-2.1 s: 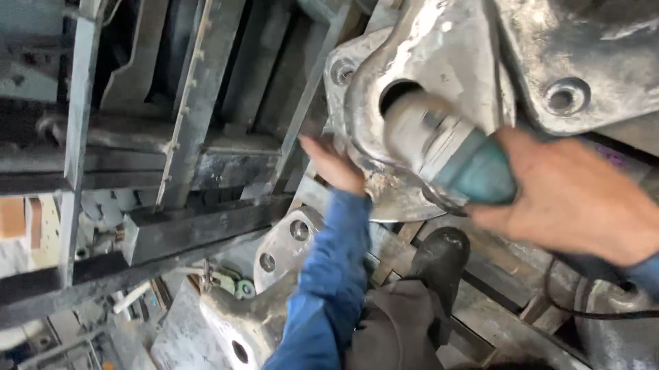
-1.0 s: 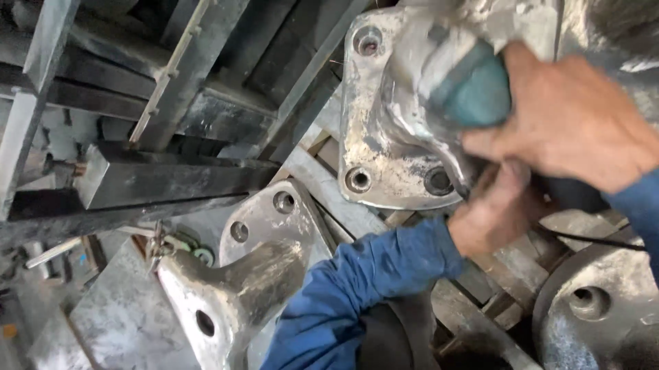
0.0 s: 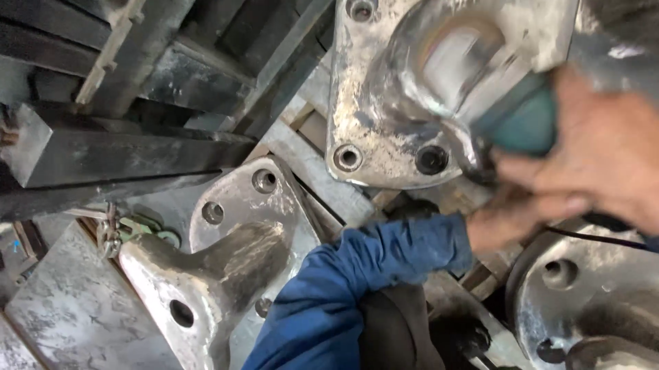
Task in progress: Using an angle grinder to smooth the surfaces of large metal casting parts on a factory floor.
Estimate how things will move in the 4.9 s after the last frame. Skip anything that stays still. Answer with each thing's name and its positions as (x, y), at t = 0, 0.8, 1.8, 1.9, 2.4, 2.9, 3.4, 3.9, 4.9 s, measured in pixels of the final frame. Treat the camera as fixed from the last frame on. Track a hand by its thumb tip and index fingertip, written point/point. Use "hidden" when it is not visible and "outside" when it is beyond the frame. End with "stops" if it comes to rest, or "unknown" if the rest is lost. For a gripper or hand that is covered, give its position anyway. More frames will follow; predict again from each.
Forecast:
teal corded angle grinder: (515, 118) (580, 173) (524, 27) (513, 6) outside (456, 22) (504, 137) (604, 218) (430, 207)
left hand: (571, 205)/(583, 154) (592, 218)/(642, 264) (572, 139)/(582, 122) (556, 126)/(568, 109) (551, 99)/(570, 82) (522, 122)/(530, 100) (522, 170)/(571, 162) (569, 306)/(585, 271) (446, 270)/(439, 239)
right hand: (510, 175)/(559, 99) (567, 212)/(623, 158) (514, 76)/(573, 20) (498, 65)/(559, 8) (482, 49)/outside (456, 68)/outside (503, 177)/(549, 106) (567, 229)/(620, 200) (427, 228)/(457, 211)

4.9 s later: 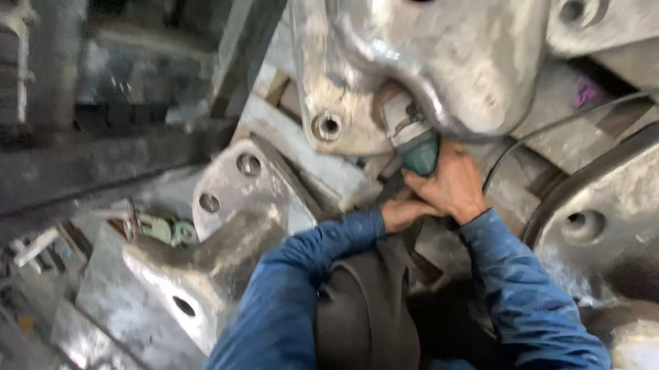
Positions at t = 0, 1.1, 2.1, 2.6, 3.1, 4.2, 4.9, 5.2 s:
teal corded angle grinder: (417, 149) (414, 175) (431, 154) (366, 143) (419, 156) (425, 95) (418, 88) (467, 77)
left hand: (444, 213)/(438, 182) (438, 223)/(435, 191) (436, 221)/(441, 202) (400, 201)/(398, 190) (413, 201)/(434, 213) (392, 188)/(397, 165) (391, 180)/(383, 164) (458, 174)/(443, 147)
right hand: (407, 173)/(442, 149) (403, 190)/(437, 154) (416, 163)/(446, 158) (370, 173)/(396, 143) (409, 172)/(435, 162) (457, 126)/(479, 109) (475, 103)/(471, 89) (493, 94)/(482, 72)

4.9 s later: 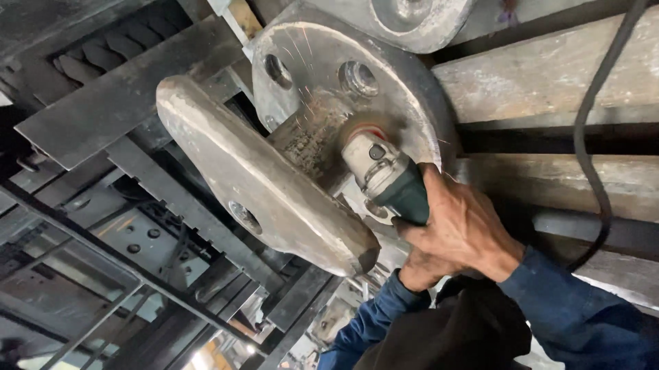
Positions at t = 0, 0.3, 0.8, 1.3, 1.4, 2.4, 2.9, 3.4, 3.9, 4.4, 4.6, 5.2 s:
teal corded angle grinder: (398, 189) (392, 196) (379, 199) (358, 172) (354, 163) (292, 105) (273, 105) (252, 109) (364, 184) (354, 187) (375, 209) (371, 214)
left hand: (451, 254)/(450, 230) (455, 268)/(444, 232) (229, 266)/(236, 249) (207, 225)/(198, 203) (207, 227)/(199, 203) (206, 244)/(194, 220) (205, 246)/(191, 222) (203, 248)/(189, 226) (202, 245)/(188, 225) (203, 243)/(188, 224) (203, 246)/(190, 226) (200, 254)/(194, 226)
right hand: (400, 226)/(420, 180) (388, 232)/(395, 188) (363, 231)/(367, 205) (345, 204)/(349, 179) (349, 190)/(338, 160) (288, 112)/(296, 116) (273, 108)/(283, 115) (237, 120)/(259, 114) (357, 199)/(364, 186) (349, 210)/(349, 196) (381, 244)/(366, 194) (372, 265)/(348, 197)

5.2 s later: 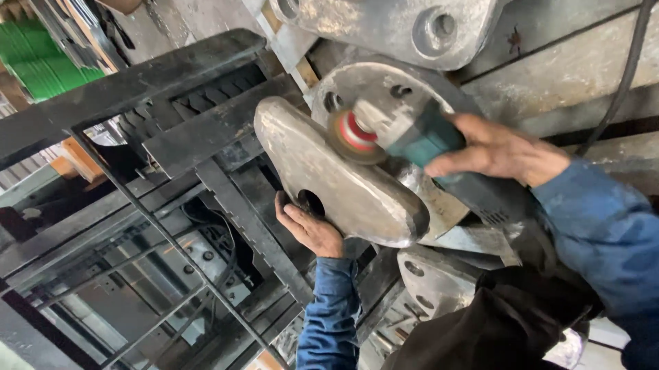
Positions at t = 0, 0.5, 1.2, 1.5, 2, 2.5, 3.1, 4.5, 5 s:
teal corded angle grinder: (432, 146) (433, 153) (359, 171) (360, 171) (365, 186) (383, 157) (461, 169) (440, 171) (447, 166)
left hand: (289, 211)/(282, 194) (290, 209)/(283, 193) (286, 214)/(276, 200) (283, 214)/(273, 201) (285, 223)/(270, 212) (284, 228)/(270, 216) (279, 227)/(273, 208) (289, 188)/(286, 176) (327, 232)/(332, 239)
right hand: (438, 173)/(411, 146) (438, 191)/(417, 160) (379, 203)/(383, 156) (383, 203)/(379, 149) (384, 215)/(379, 154) (393, 204)/(386, 129) (471, 190)/(460, 169) (430, 201)/(441, 172) (445, 196)/(439, 154)

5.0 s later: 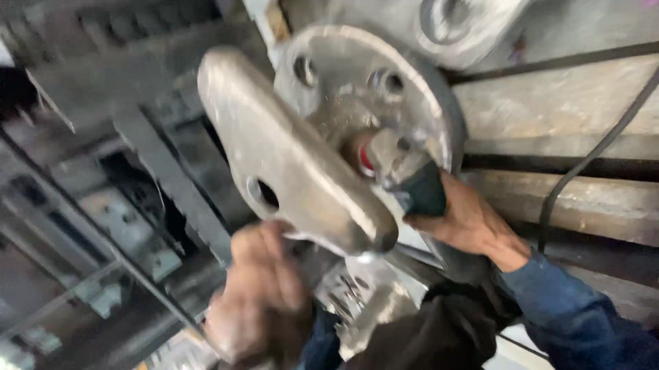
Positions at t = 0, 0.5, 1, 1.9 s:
teal corded angle grinder: (420, 192) (413, 169) (424, 197) (408, 170)
left hand: (276, 281)/(280, 294) (170, 298)/(211, 235) (220, 132)/(226, 114) (218, 141)/(212, 116)
right hand: (412, 227)/(413, 175) (411, 201)/(404, 163) (420, 231)/(416, 181) (406, 200)/(378, 170)

